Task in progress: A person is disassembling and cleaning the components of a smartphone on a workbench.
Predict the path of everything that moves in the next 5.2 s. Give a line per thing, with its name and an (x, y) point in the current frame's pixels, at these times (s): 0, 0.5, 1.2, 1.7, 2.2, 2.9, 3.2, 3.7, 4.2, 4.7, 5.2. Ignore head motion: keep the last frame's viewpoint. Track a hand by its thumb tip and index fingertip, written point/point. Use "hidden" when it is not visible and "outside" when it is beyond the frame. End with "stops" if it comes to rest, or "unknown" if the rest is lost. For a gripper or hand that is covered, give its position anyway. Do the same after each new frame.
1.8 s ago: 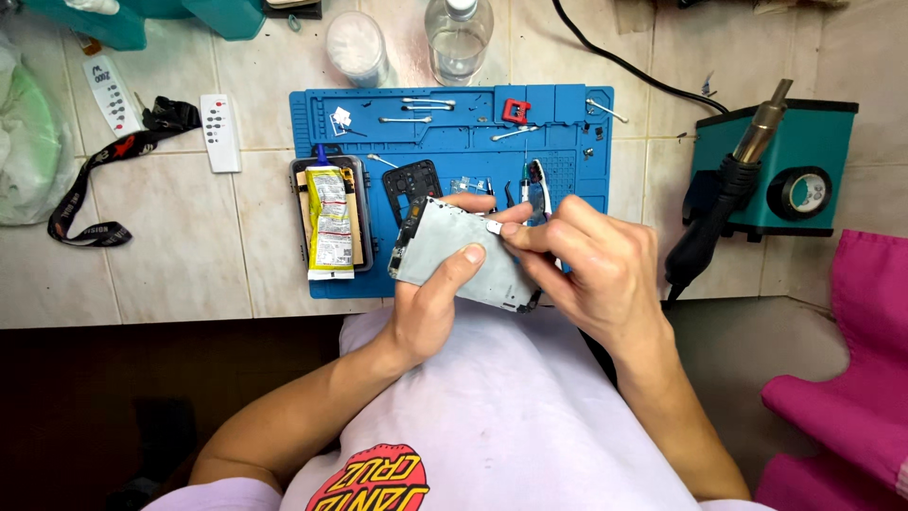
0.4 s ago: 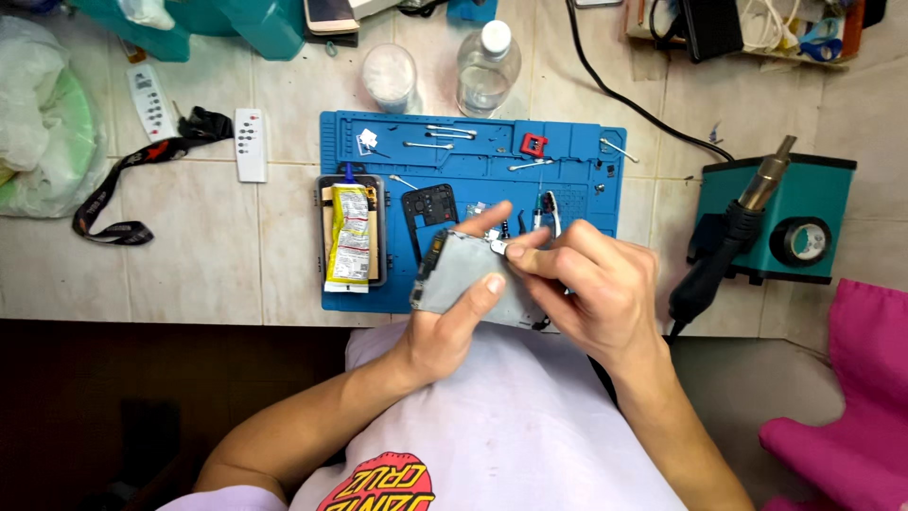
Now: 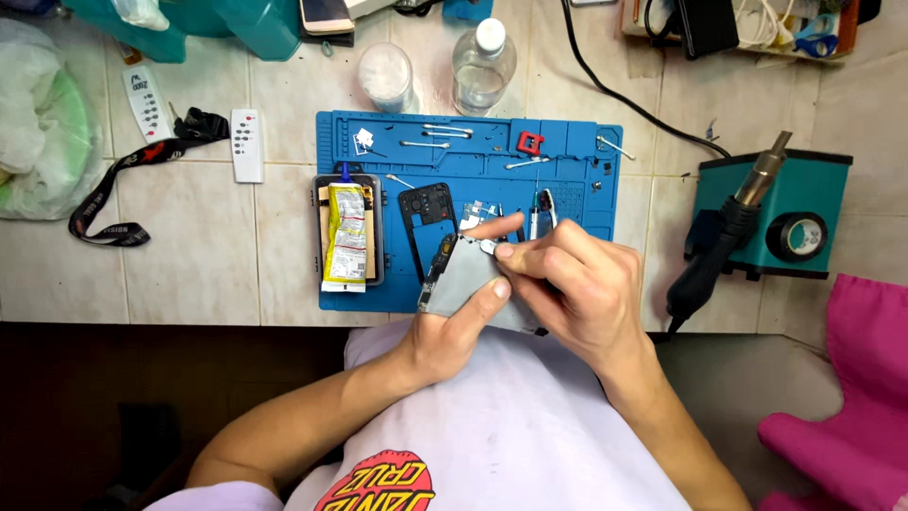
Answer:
grey metal smartphone frame: (482, 284) (476, 281) (483, 290) (481, 287) (480, 289) (474, 284) (477, 275) (462, 265) (457, 278) (480, 272) (533, 289)
thin metal pry tool: (511, 251) (518, 256) (517, 255) (513, 256) (505, 253) (508, 254) (526, 243) (544, 273) (540, 290) (557, 278) (585, 264)
left hand: (495, 280)/(498, 218) (494, 279)/(502, 214) (506, 285)/(516, 223) (504, 281)/(512, 218) (508, 279)/(519, 218) (496, 272)/(506, 220) (493, 272)/(500, 214) (464, 248)/(499, 229) (451, 233)/(501, 245) (416, 201)/(490, 168) (476, 222)/(553, 194)
right hand: (505, 253)/(505, 263) (519, 258)/(517, 266) (508, 259)/(508, 269) (502, 265)/(506, 270) (503, 257)/(502, 262) (492, 262)/(492, 266) (522, 242)/(517, 239) (505, 281)/(514, 283) (495, 298)/(511, 312) (532, 275)/(532, 300) (560, 264)/(572, 293)

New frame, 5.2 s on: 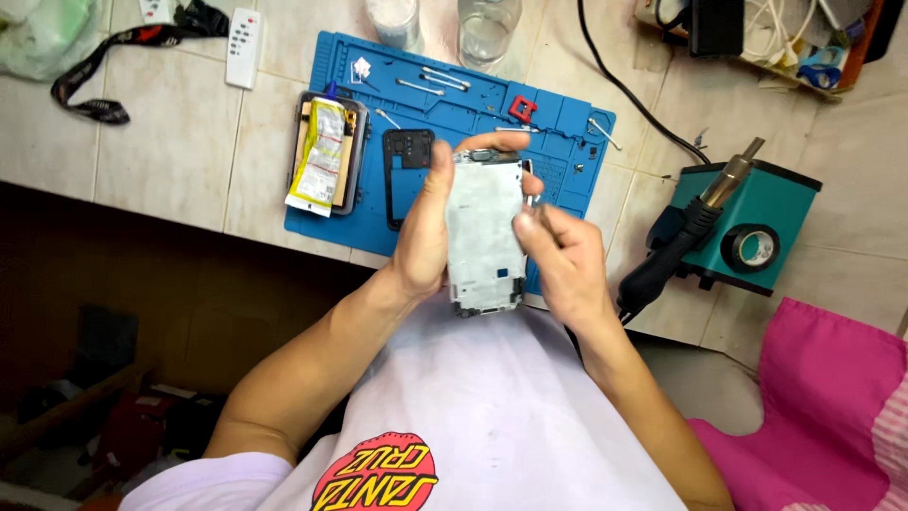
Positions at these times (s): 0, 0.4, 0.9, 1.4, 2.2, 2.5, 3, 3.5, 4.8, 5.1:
grey metal smartphone frame: (487, 233) (496, 228) (515, 221) (512, 235) (513, 234) (505, 229) (507, 235) (504, 230) (494, 232) (495, 232)
thin metal pry tool: (545, 224) (567, 221) (587, 189) (572, 179) (569, 175) (559, 183) (565, 179) (562, 175) (550, 179) (536, 174)
left hand: (439, 142)/(523, 139) (446, 145)/(528, 135) (468, 134)/(550, 129) (479, 152)/(550, 148) (481, 159)/(552, 152) (467, 158)/(536, 149) (458, 162)/(531, 153) (462, 164)/(530, 150) (479, 172)/(531, 156) (477, 171)/(523, 156)
right hand: (521, 219)/(527, 251) (528, 231)/(525, 227) (541, 199)/(541, 194) (537, 170)/(529, 196) (529, 152)/(510, 183) (524, 195)/(527, 197) (538, 174)/(532, 199) (538, 171)/(532, 181) (527, 180)/(528, 187) (527, 174)/(522, 177)

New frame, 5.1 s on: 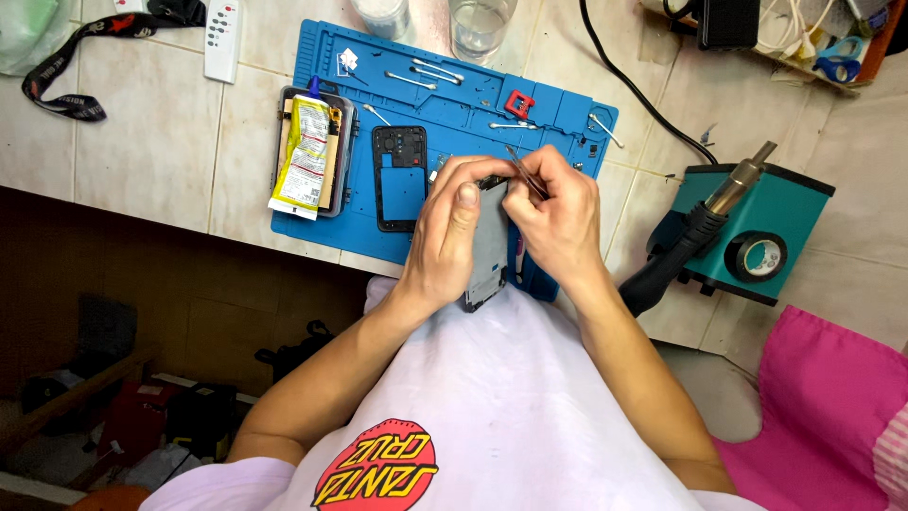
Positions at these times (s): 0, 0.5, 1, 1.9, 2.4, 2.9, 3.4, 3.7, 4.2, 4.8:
grey metal smartphone frame: (485, 243) (477, 242) (479, 245) (477, 243) (473, 243) (457, 224) (450, 214) (448, 211) (447, 219) (440, 222)
thin metal pry tool: (531, 179) (566, 169) (534, 182) (538, 187) (529, 189) (519, 207) (512, 215) (514, 221) (516, 209) (514, 203)
left hand: (465, 184)/(515, 164) (436, 172)/(500, 156) (461, 185)/(515, 169) (436, 172)/(495, 152) (434, 164)/(505, 166) (404, 137)/(470, 141) (395, 122)/(471, 132) (390, 119)/(470, 127) (391, 123)/(473, 136) (391, 128)/(473, 148)
right hand: (521, 179)/(516, 182) (550, 167)/(536, 187) (513, 186)/(512, 191) (508, 190)/(506, 199) (501, 182)/(507, 229) (490, 199)/(507, 242) (485, 212)/(496, 246) (486, 216)/(498, 249) (476, 213)/(488, 227) (469, 208)/(483, 213)

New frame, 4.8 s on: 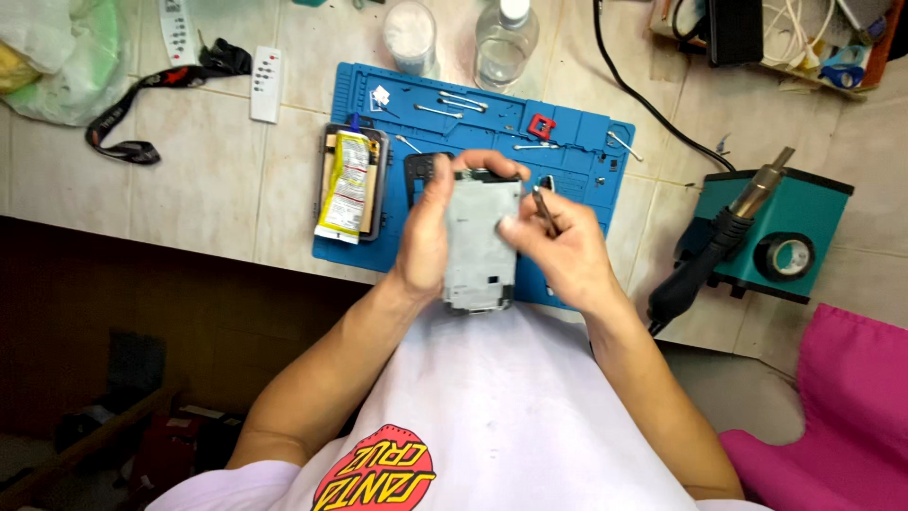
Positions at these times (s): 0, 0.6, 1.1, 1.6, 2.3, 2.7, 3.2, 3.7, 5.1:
grey metal smartphone frame: (481, 238) (434, 195) (441, 195) (453, 205) (452, 199) (447, 192) (452, 197) (471, 228) (456, 204)
thin metal pry tool: (546, 217) (502, 217) (504, 212) (516, 209) (522, 222) (514, 225) (522, 211) (548, 183) hidden
left hand: (440, 156)/(512, 169) (373, 104)/(445, 115) (393, 101)/(461, 117) (416, 112)/(483, 132) (416, 105)/(481, 127) (399, 96)/(463, 111) (420, 101)/(483, 122) (441, 136)/(501, 158) (420, 107)/(489, 129)
right hand: (504, 225)/(516, 229) (461, 239)/(462, 219) (463, 241)/(472, 223) (480, 214)/(492, 227) (484, 252)/(483, 238) (482, 238)/(478, 241) (479, 229)/(489, 218) (518, 175)/(527, 206) (419, 273)/(437, 248)

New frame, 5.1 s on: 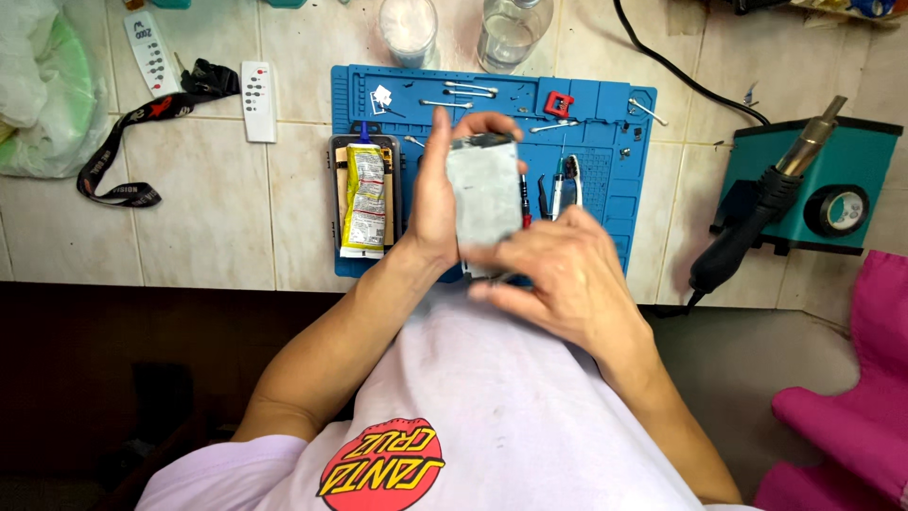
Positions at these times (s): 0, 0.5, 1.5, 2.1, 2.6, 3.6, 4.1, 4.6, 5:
grey metal smartphone frame: (485, 207) (474, 204) (470, 203) (456, 201) (471, 195) (453, 195) stops
thin metal pry tool: hidden (556, 213) (543, 214) (512, 261) stops
syringe with green needle hub: (558, 193) (558, 193) (558, 193) (559, 189) (562, 197) (611, 211) (609, 214) (610, 206) (606, 198)
left hand: (434, 111)/(510, 122) (418, 111)/(487, 120) (422, 111)/(482, 120) (411, 99)/(472, 108) (410, 76)/(488, 82) (382, 67)/(474, 76) (380, 68)/(472, 77) (393, 66)/(473, 86) (395, 67)/(475, 90)
right hand: (465, 293)/(474, 259) (549, 213)/(534, 214) (525, 221)/(521, 207) (556, 202)/(559, 204) (550, 206)/(571, 207) (624, 179)/(643, 186) (620, 180)/(641, 189) (617, 182)/(647, 185) (614, 176)/(646, 179)

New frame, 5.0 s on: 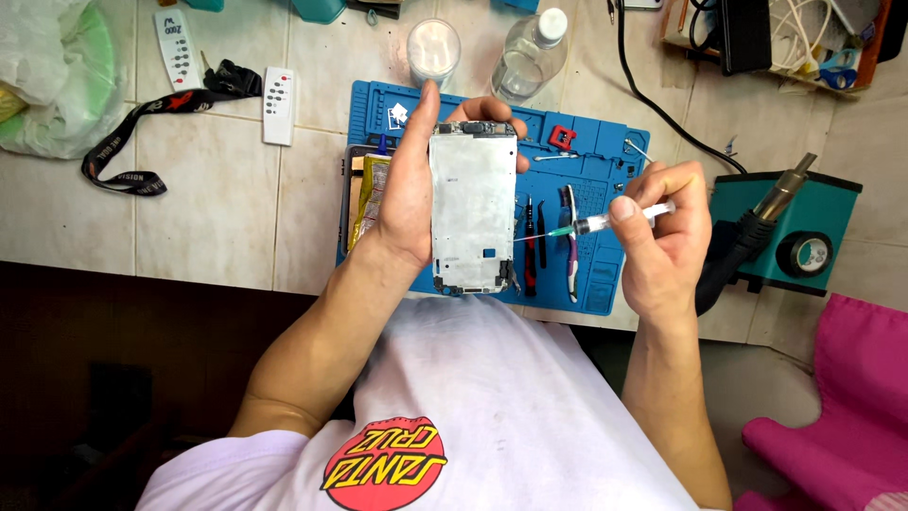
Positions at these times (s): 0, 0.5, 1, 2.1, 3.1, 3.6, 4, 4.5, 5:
grey metal smartphone frame: (472, 209) (474, 211) (476, 215) (477, 204) (492, 204) (499, 211) stops
syringe with green needle hub: (616, 217) (621, 195) (627, 173) (602, 198) (557, 218) (569, 199) (577, 179) (587, 159) (595, 172)
left hand: (431, 85)/(500, 113) (436, 87)/(506, 121) (440, 91)/(508, 125) (432, 84)/(505, 114) (419, 76)/(523, 99) (423, 84)/(532, 107) (424, 87)/(537, 114) (438, 97)/(545, 126) (441, 95)/(541, 122)
right hand: (618, 201)/(645, 207) (627, 177)/(648, 183) (639, 155)/(659, 160) (612, 178)/(631, 183) (562, 203)/(588, 203) (577, 183)/(603, 186) (587, 160)/(615, 164) (603, 141)/(627, 150) (609, 162)/(629, 163)

